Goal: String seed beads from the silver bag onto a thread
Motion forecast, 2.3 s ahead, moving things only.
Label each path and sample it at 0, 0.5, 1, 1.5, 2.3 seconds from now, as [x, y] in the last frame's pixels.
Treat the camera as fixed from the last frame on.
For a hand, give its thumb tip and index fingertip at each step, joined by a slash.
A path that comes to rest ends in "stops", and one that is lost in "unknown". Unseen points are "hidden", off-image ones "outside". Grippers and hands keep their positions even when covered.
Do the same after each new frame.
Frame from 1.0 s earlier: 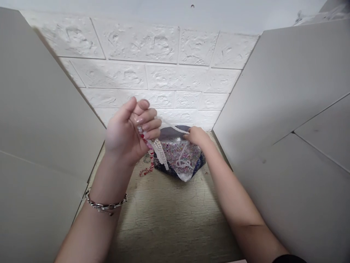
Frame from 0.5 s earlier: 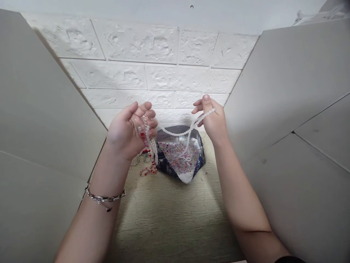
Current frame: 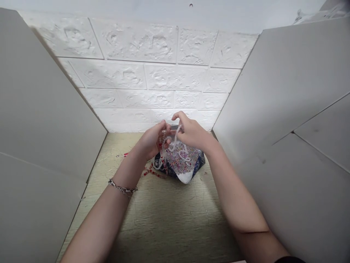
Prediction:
strand of white and red beads: [166, 146] [165, 149] [152, 143] [155, 138] [153, 137]
left hand: [165, 121]/[168, 131] [172, 123]/[172, 137] [135, 106]/[130, 124] [143, 109]/[145, 120] [145, 108]/[146, 119]
right hand: [182, 133]/[172, 122] [184, 147]/[169, 129] [189, 125]/[193, 132] [193, 99]/[189, 104] outside/[193, 2]

